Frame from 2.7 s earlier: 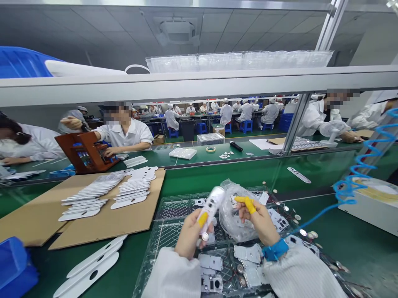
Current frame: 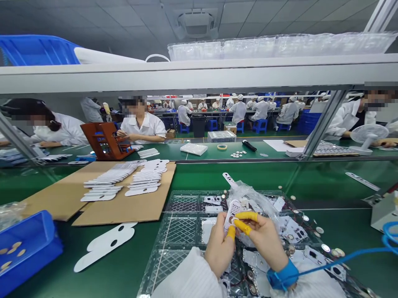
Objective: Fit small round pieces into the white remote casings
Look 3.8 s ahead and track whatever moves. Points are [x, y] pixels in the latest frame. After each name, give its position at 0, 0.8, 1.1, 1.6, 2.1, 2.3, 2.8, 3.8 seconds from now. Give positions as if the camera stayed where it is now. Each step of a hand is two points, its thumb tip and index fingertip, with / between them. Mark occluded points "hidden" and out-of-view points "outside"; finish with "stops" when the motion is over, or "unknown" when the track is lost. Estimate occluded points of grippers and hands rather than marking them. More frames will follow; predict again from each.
white remote casing with QR label: [231, 219] [229, 228] [229, 229] [229, 235] [228, 232] [226, 231] [227, 226] [237, 222]
white circuit board: hidden hidden hidden hidden hidden [253, 218] [230, 214] [239, 216]
left hand: [237, 230]/[235, 220] [238, 225]/[236, 220] [239, 226]/[236, 220] [233, 222]/[236, 224] [227, 218]/[232, 224] [223, 216]/[231, 222] [228, 219]/[234, 211] [239, 226]/[241, 220]
right hand: [237, 225]/[237, 218] [256, 221]/[256, 228] [267, 267]/[255, 261] unknown

